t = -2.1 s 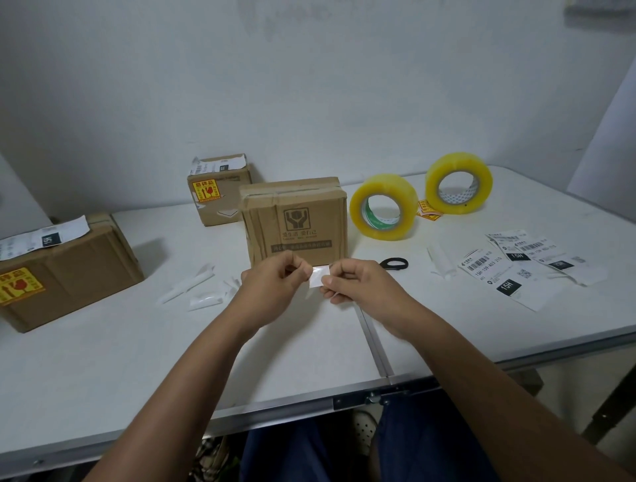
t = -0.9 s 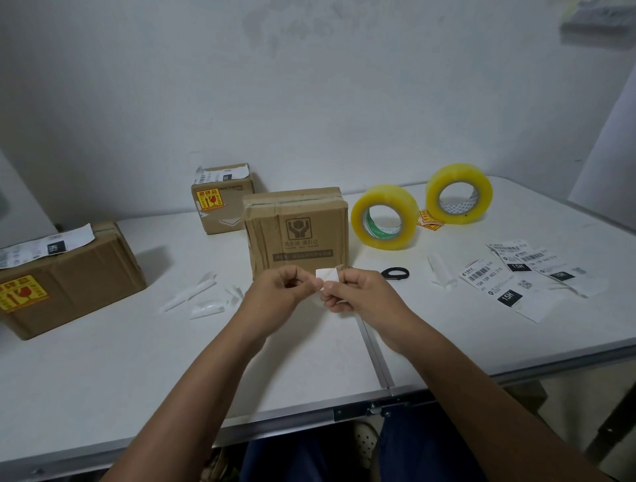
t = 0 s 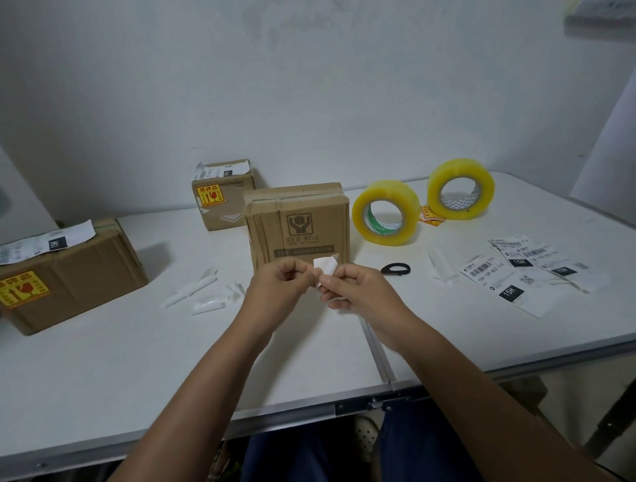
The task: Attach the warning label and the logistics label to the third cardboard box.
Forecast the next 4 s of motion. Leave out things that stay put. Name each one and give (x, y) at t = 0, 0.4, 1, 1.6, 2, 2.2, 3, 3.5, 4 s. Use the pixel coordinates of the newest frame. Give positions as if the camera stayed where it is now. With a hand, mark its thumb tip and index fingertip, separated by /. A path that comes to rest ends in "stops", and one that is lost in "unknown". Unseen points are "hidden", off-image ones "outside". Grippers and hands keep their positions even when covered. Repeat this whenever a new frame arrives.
yellow and red warning sticker: (325, 266) (324, 274) (325, 274) (328, 264) (328, 275) (326, 281) (323, 291) (319, 285) (313, 280)
left hand: (318, 268)/(319, 277) (317, 271)/(315, 281) (319, 270)/(325, 288) (323, 274)/(319, 286) (322, 281)/(317, 293) (319, 285)/(314, 297) (320, 279)/(316, 291) (309, 276)/(306, 287) (301, 270)/(303, 279)
right hand: (321, 277)/(319, 285) (323, 284)/(320, 289) (327, 283)/(319, 286) (326, 275)/(324, 283) (330, 287)/(327, 291) (332, 291)/(327, 293) (327, 273)/(323, 287) stops

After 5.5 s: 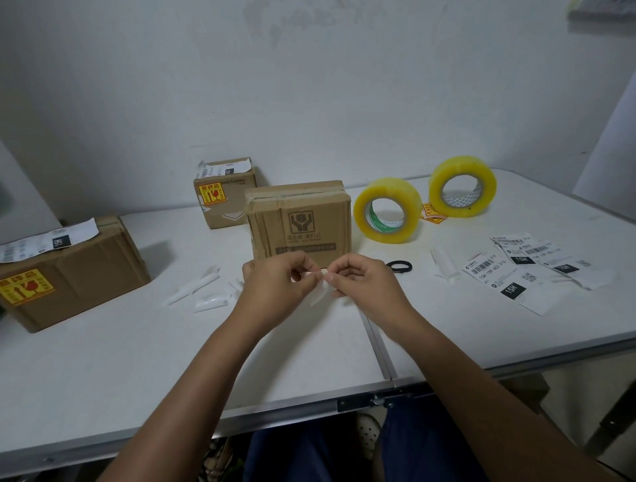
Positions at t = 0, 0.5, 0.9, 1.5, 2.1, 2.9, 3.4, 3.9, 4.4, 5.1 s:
yellow and red warning sticker: (320, 288) (319, 286) (319, 281) (321, 287) (326, 286) (316, 271) (310, 267) (306, 265) (300, 263) (205, 246)
small white sticker backing paper: hidden hidden hidden hidden hidden (336, 272) (334, 269) (334, 268) (330, 266) (273, 279)
left hand: (321, 266)/(318, 273) (317, 268)/(315, 275) (310, 271)/(313, 277) (320, 265)/(319, 276) (321, 269)/(323, 279) (306, 263)/(312, 265) (301, 261)/(306, 262) (296, 258)/(301, 257) (287, 258)/(292, 257) (196, 237)/(200, 244)
right hand: (325, 276)/(328, 276) (329, 275)/(331, 281) (334, 273)/(332, 277) (332, 274)/(333, 277) (335, 270)/(333, 278) (343, 259)/(340, 269) (345, 255)/(341, 266) (348, 256)/(345, 264) (346, 256)/(343, 265) (276, 264)/(279, 260)

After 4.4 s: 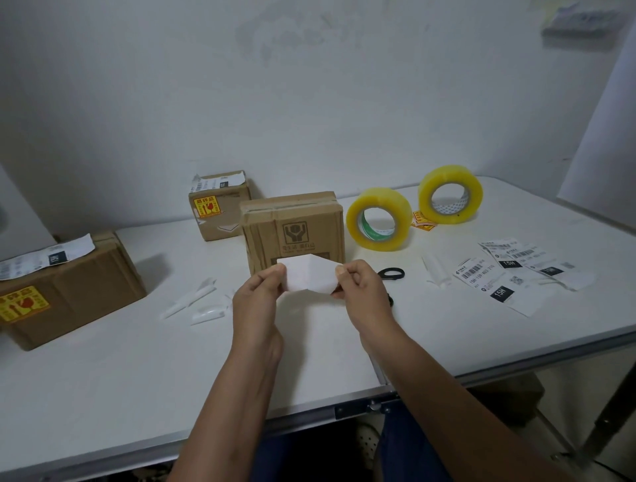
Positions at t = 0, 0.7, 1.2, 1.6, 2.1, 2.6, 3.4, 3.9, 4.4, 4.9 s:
yellow and red warning sticker: (295, 272) (201, 258) (156, 270) (221, 254) (301, 234) (312, 232) (262, 241) stops
small white sticker backing paper: (325, 274) (271, 289) (205, 296) (219, 299) (236, 303) stops
left hand: (282, 268)/(288, 267) (193, 250)/(197, 256) (147, 261)/(156, 268) (231, 237)/(231, 248) (301, 236)/(296, 240) (257, 228)/(260, 215) (256, 251)/(260, 216) (262, 237)/(259, 217) (256, 237)/(258, 217) (256, 238)/(257, 217)
right hand: (340, 265)/(337, 273) (271, 274)/(275, 271) (202, 286)/(196, 293) (238, 231)/(237, 245) (307, 226)/(308, 230) (320, 219)/(323, 221) (261, 230)/(261, 198) stops

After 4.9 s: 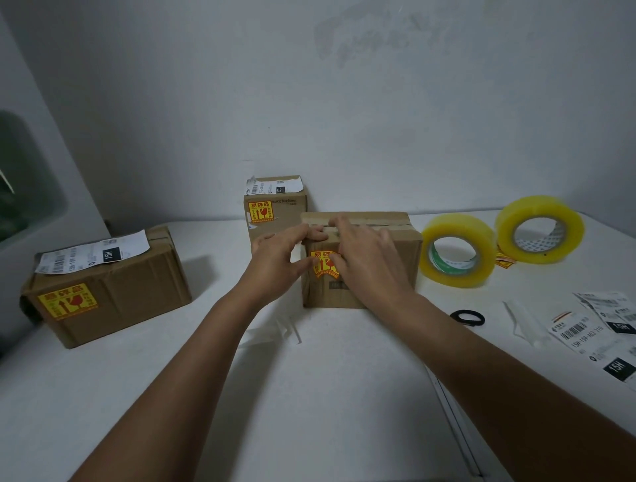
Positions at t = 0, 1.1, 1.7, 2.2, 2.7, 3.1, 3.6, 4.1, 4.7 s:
white printed logistics label: outside outside outside outside outside outside outside outside (600, 284)
left hand: (319, 258)/(324, 235) (321, 258)/(323, 237) (320, 270)/(322, 233) (322, 270)/(324, 236) (342, 249)/(324, 237) (332, 260)/(340, 239) (508, 315)/(527, 310) (509, 318)/(529, 321) (513, 238)/(540, 294)
right hand: (328, 250)/(329, 219) (336, 251)/(349, 231) (339, 269)/(351, 233) (342, 265)/(354, 235) (355, 243)/(353, 229) (420, 259)/(414, 237) outside outside (586, 262)/(570, 262)

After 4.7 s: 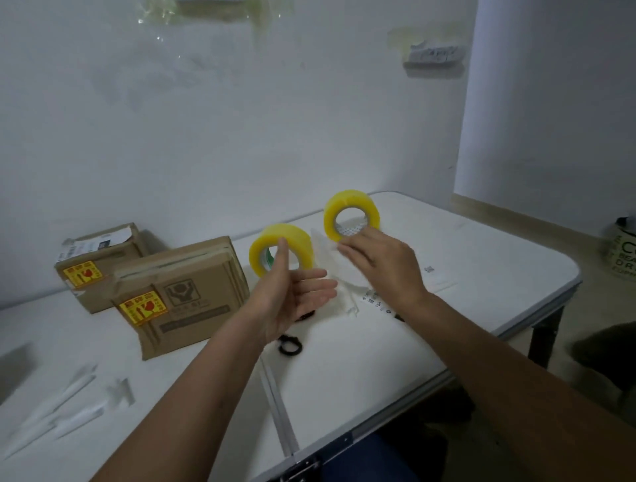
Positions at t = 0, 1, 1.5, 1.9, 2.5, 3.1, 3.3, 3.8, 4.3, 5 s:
white printed logistics label: (340, 260) (238, 336) (239, 348) (225, 306) (228, 333) (235, 330) (243, 325) (236, 326) (231, 319) (161, 317)
large translucent label backing paper: hidden hidden hidden hidden hidden (217, 325) (209, 327) (210, 322) (202, 317) (81, 333)
left hand: (290, 240)/(329, 277) (216, 315)/(225, 316) (214, 311)/(217, 319) (211, 326)/(219, 329) (218, 325)/(229, 326) (211, 328)/(209, 340) (196, 331)/(199, 338) (226, 332)/(205, 310) (213, 320)/(194, 301) (74, 325)/(72, 321)
right hand: (341, 244)/(339, 246) (227, 289)/(231, 296) (222, 307)/(225, 314) (219, 320)/(222, 315) (226, 324)/(232, 322) (261, 307)/(254, 320) (276, 304)/(267, 314) (260, 305)/(249, 310) (244, 314)/(242, 326) (214, 298)/(211, 307)

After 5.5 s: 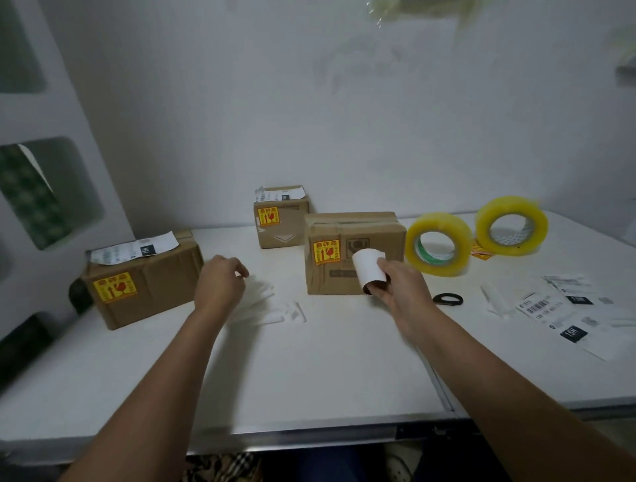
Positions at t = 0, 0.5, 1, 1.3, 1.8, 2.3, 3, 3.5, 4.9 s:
white printed logistics label: (370, 269) (365, 259) (371, 267) (375, 260) (356, 205) (355, 217) stops
left hand: (233, 275)/(245, 275) (356, 246)/(360, 266) (348, 260)/(358, 254) (351, 256)/(359, 246) (318, 189)/(334, 191) (326, 202)/(329, 205) (328, 207)/(330, 210) stops
right hand: (378, 261)/(377, 265) (354, 262)/(360, 270) (410, 266)/(399, 258) (419, 257)/(406, 253) (387, 203)/(380, 200) (386, 213)/(378, 212) (382, 214)/(376, 212) (384, 213)/(380, 213) (346, 238)/(344, 229)

